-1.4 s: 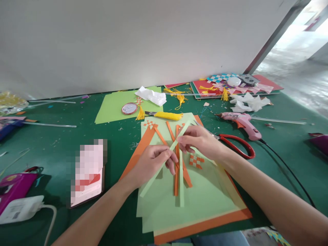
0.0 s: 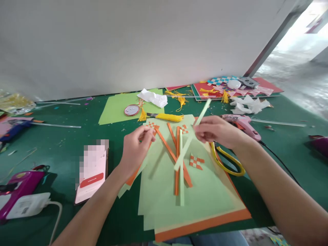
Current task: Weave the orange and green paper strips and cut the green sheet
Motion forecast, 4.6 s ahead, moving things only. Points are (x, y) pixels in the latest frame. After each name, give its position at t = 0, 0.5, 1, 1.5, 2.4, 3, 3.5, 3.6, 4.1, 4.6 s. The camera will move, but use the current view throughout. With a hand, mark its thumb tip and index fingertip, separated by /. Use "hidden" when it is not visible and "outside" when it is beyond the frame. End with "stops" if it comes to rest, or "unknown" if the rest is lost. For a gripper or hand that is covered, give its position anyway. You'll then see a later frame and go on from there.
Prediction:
folded light green paper strip: (192, 135) (181, 166) (180, 171) stops
light green paper strip: (140, 169) (139, 169) (138, 169) (164, 177) (177, 149) (190, 142) (165, 155) (161, 155) (159, 156) (159, 161)
left hand: (153, 133)/(156, 136) (155, 146)/(159, 142) (151, 136)/(152, 130) (169, 143)/(170, 142) (177, 152)/(173, 153) (179, 153)/(181, 156) (175, 149)/(169, 161) (172, 147)/(170, 160) (172, 146)/(174, 158) (172, 145)/(173, 158)
right hand: (193, 129)/(204, 135) (178, 144)/(189, 149) (171, 152)/(167, 153) (173, 138)/(180, 144) (182, 124)/(187, 131) (194, 118)/(193, 118) (179, 130)/(173, 132) (179, 132)/(174, 135) (176, 135)/(168, 136) (173, 139)/(167, 140)

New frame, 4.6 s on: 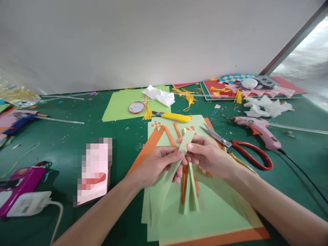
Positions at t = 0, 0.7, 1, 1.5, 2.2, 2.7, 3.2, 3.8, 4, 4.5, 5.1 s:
light green paper strip: (171, 172) (168, 173) (167, 173) (167, 171) (167, 170) (168, 170) (168, 170) (168, 171) (168, 171) (170, 168) (174, 161)
right hand: (186, 145)/(177, 144) (179, 148)/(181, 156) (181, 145)/(181, 148) (180, 146)/(178, 147) (181, 146)/(184, 152) (180, 147)/(185, 154) (180, 146)/(185, 153) (181, 145)/(182, 150) (181, 144)/(188, 153) (181, 144)/(188, 152) (184, 140)/(190, 148)

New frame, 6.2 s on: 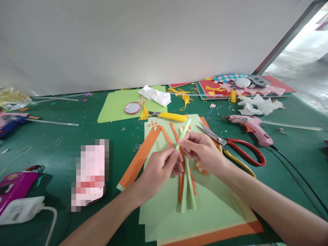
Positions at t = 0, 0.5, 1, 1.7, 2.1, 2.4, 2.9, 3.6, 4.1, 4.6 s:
light green paper strip: (176, 150) (177, 148) (177, 145) (178, 144) (179, 145) (180, 142) (181, 140) (183, 138) (184, 135) (183, 133)
right hand: (178, 141)/(188, 149) (176, 144)/(184, 153) (176, 144)/(183, 153) (176, 144)/(183, 152) (180, 139)/(190, 147) (175, 144)/(182, 152) (178, 142)/(188, 150) (178, 140)/(187, 151) (177, 143)/(186, 152) (175, 145)/(184, 153)

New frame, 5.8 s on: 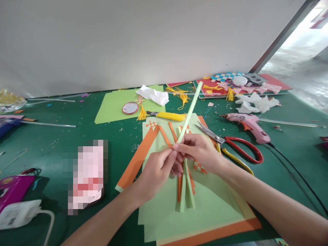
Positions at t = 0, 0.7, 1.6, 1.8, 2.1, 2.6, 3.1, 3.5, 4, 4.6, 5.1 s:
light green paper strip: (186, 124) (195, 117) (196, 115) (184, 118) (191, 120) (195, 124) (187, 129) (188, 129) (190, 130) (190, 131) (186, 137)
left hand: (178, 152)/(181, 165) (180, 153)/(182, 166) (178, 154)/(183, 169) (176, 153)/(182, 169) (178, 154)/(179, 173) (180, 158)/(176, 178) (178, 153)/(178, 172) (178, 153)/(177, 171) (179, 155)/(180, 167) (178, 154)/(180, 169) (177, 153)/(180, 165)
right hand: (173, 146)/(180, 153) (175, 143)/(185, 151) (176, 144)/(185, 150) (177, 149)/(181, 153) (180, 155)/(182, 156) (187, 150)/(189, 152) (181, 154)/(180, 156) (178, 149)/(183, 153) (174, 150)/(179, 156) (175, 149)/(180, 157) (176, 148)/(183, 154)

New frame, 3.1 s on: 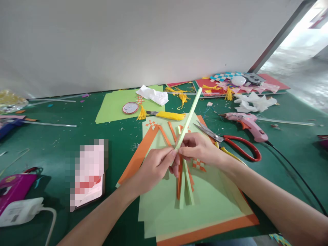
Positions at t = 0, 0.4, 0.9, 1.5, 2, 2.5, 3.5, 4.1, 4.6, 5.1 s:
light green paper strip: (186, 127) (186, 128) (188, 128) (188, 129) (185, 135) (183, 138) (180, 141) (179, 146) (177, 150) (173, 156)
left hand: (177, 151)/(177, 170) (177, 151)/(176, 168) (178, 152)/(179, 165) (177, 152)/(179, 167) (176, 151)/(179, 163) (177, 152)/(177, 167) (176, 153)/(179, 164) (176, 154)/(176, 169) stops
right hand: (180, 152)/(179, 154) (177, 147)/(182, 151) (173, 148)/(178, 154) (174, 147)/(179, 155) (175, 145)/(182, 152) (179, 153)/(178, 157) (175, 150)/(180, 155) (178, 151)/(179, 155) (185, 146)/(186, 149) (185, 148)/(186, 148)

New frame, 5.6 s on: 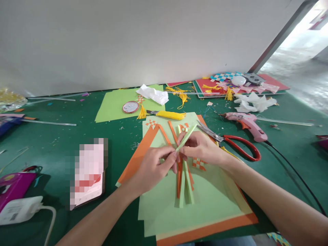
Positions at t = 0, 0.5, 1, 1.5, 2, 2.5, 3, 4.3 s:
light green paper strip: (168, 161) (164, 171) (158, 177) (159, 177) (158, 177) (157, 175) (156, 176) (177, 186)
left hand: (177, 154)/(177, 169) (177, 153)/(177, 169) (177, 154)/(176, 168) (176, 153)/(175, 167) (178, 152)/(179, 165) (175, 152)/(178, 166) (176, 149)/(176, 165) (181, 152)/(187, 162)
right hand: (182, 152)/(182, 153) (181, 153)/(182, 154) (183, 151)/(182, 152) (179, 147)/(182, 150) (175, 148)/(184, 154) (180, 142)/(187, 148) (179, 148)/(181, 150) (179, 143)/(182, 146)

